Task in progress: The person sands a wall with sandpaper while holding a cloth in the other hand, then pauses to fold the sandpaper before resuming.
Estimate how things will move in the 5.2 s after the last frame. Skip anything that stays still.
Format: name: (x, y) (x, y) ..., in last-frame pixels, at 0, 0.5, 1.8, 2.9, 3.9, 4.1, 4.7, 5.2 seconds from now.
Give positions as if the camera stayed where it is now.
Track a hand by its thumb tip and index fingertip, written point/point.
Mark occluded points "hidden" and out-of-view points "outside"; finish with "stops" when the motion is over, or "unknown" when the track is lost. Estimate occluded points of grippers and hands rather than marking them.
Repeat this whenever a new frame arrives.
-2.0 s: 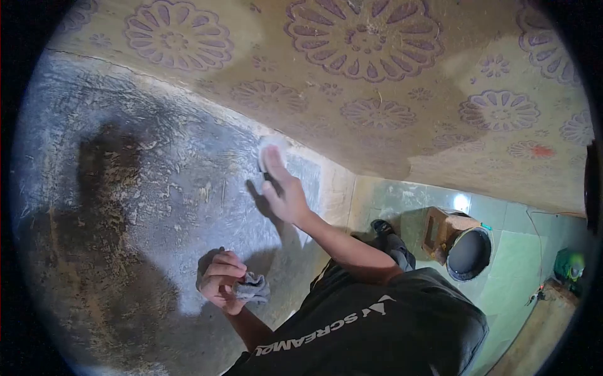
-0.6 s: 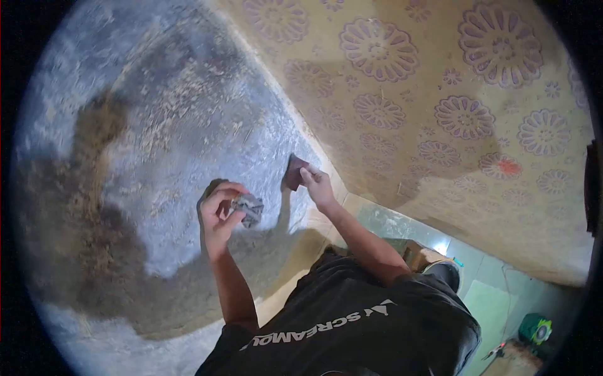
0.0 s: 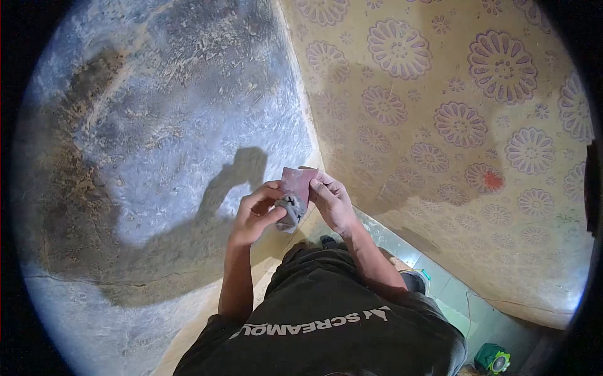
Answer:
reddish-brown sandpaper with white backing: (298, 183) (289, 194) (272, 259) (307, 142) (297, 119) (295, 111) (290, 89) (302, 111)
crumpled grey cloth: (289, 212) (286, 219) (260, 276) (236, 192) (240, 194) (241, 195) (239, 185) (255, 166)
left hand: (283, 212)/(283, 200) (284, 221)/(280, 211) (251, 269)/(262, 267) (236, 196)/(236, 179) (233, 199)/(237, 185) (235, 199)/(236, 186) (239, 190)/(235, 176) (253, 170)/(249, 153)
right hand: (315, 180)/(299, 173) (312, 195)/(323, 168) (269, 268)/(266, 261) (304, 145)/(305, 136) (299, 132)/(299, 113) (297, 128)/(298, 108) (294, 103)/(296, 86) (300, 123)/(302, 105)

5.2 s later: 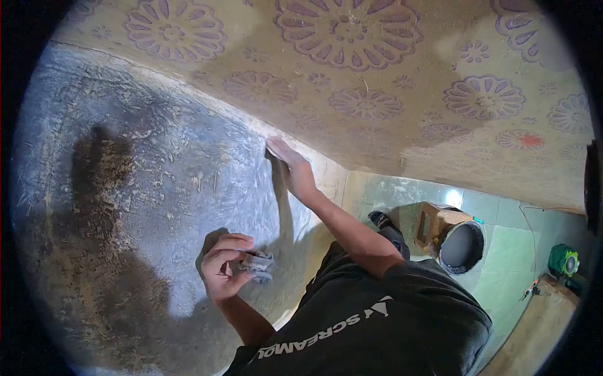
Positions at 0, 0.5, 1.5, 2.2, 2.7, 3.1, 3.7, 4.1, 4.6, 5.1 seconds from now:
reddish-brown sandpaper with white backing: (272, 148) (256, 136) (267, 151) (249, 150) (274, 175) (277, 154) (278, 161) (254, 190) (266, 181) (269, 174)
right hand: (278, 160)/(268, 142) (264, 152)/(254, 135) (267, 162)/(254, 146) (254, 165)/(241, 147) (281, 186)/(269, 169) (273, 170)/(272, 152) (276, 174)/(277, 158) (255, 204)/(254, 181) (269, 203)/(270, 181) (271, 192)/(274, 171)

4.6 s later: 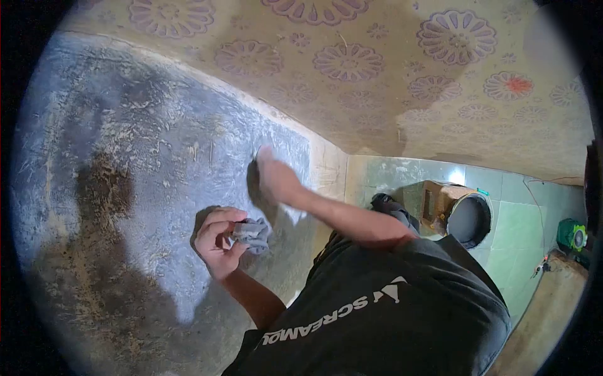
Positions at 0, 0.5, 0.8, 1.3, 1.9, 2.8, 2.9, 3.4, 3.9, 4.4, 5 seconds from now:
reddish-brown sandpaper with white backing: (263, 156) (265, 148) (268, 148) (250, 170) (237, 190) (237, 188) (218, 222) (234, 200) (241, 176) (221, 211) (248, 177)
crumpled grey cloth: (251, 235) (251, 242) (249, 244) (239, 285) (240, 307) (236, 317) (237, 318) (233, 327) (231, 325) (234, 318) (248, 292)
left hand: (253, 246)/(237, 227) (250, 248)/(233, 226) (248, 252)/(235, 229) (234, 298)/(224, 277) (236, 314)/(227, 301) (233, 325)/(223, 308) (234, 330)/(223, 309) (230, 335)/(217, 317) (230, 333)/(217, 314) (230, 327)/(218, 310) (247, 302)/(236, 279)
right hand: (267, 177)/(267, 156) (268, 166)/(270, 146) (267, 172)/(271, 154) (254, 191)/(253, 164) (245, 205)/(239, 176) (243, 212)/(241, 186) (225, 237)/(213, 215) (240, 215)/(239, 192) (243, 202)/(245, 176) (228, 222)/(220, 202) (253, 193)/(248, 170)

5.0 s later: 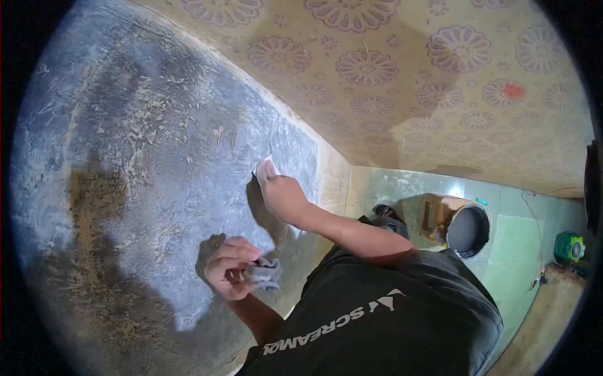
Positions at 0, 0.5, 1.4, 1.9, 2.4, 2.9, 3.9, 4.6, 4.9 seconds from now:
reddish-brown sandpaper with white backing: (264, 168) (276, 150) (285, 138) (287, 138) (296, 128) (298, 131) (293, 125) (285, 140) (285, 139)
crumpled grey cloth: (263, 274) (258, 238) (256, 231) stops
left hand: (260, 284)/(251, 260) (256, 242)/(246, 226) (246, 238)/(240, 223) (247, 229)/(237, 225) (251, 228)/(240, 226) (250, 225)/(241, 224) (250, 224)/(240, 224) (254, 235)/(245, 219) (255, 234)/(246, 221)
right hand: (267, 184)/(265, 162) (279, 164)/(280, 146) (285, 151)/(285, 129) (288, 149)/(292, 134) (296, 142)/(298, 129) (298, 145)/(299, 130) (293, 137)/(291, 123) (291, 154)/(287, 131) (286, 152)/(284, 129)

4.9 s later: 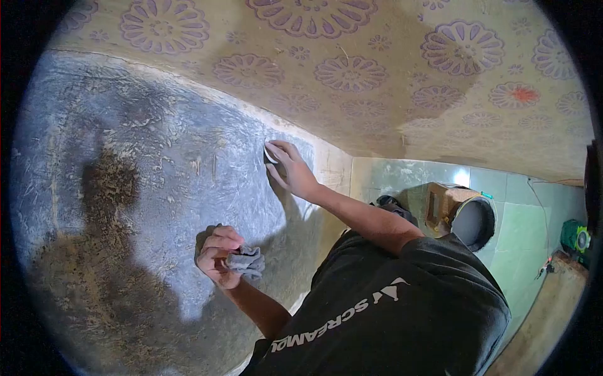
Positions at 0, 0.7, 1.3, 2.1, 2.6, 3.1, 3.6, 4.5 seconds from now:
reddish-brown sandpaper with white backing: (271, 153) (284, 140) (276, 142) (273, 143) (270, 139) (273, 135) (270, 158) (269, 138)
right hand: (274, 166)/(268, 144) (288, 156)/(281, 135) (285, 159)/(275, 137) (283, 162)/(270, 139) (282, 164)/(268, 137) (282, 156)/(277, 134) (276, 171)/(270, 149) (273, 154)/(266, 135)

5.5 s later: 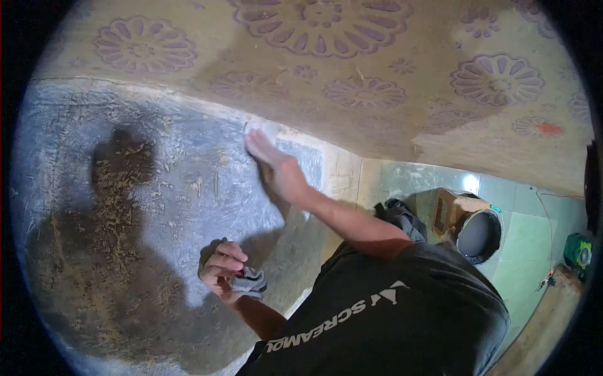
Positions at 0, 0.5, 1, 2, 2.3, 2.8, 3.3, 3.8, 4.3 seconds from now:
reddish-brown sandpaper with white backing: (257, 134) (295, 143) (267, 144) (303, 141) (294, 139) (297, 141) (346, 179) (359, 203) (357, 238)
crumpled grey cloth: (248, 282) (248, 282) (249, 283) (250, 282) (248, 282) (249, 275) (251, 277) (299, 287) (293, 300)
left hand: (242, 287)/(234, 275) (240, 293)/(233, 275) (243, 288)/(235, 273) (241, 294)/(236, 273) (241, 289)/(235, 270) (240, 287)/(232, 270) (244, 278)/(239, 263) (296, 292)/(293, 276) (291, 304)/(283, 286)
right hand: (268, 158)/(254, 139) (291, 156)/(283, 140) (281, 162)/(261, 143) (304, 160)/(291, 140) (299, 153)/(288, 138) (297, 156)/(288, 142) (342, 175)/(343, 176) (365, 192)/(364, 192) (356, 234)/(357, 228)

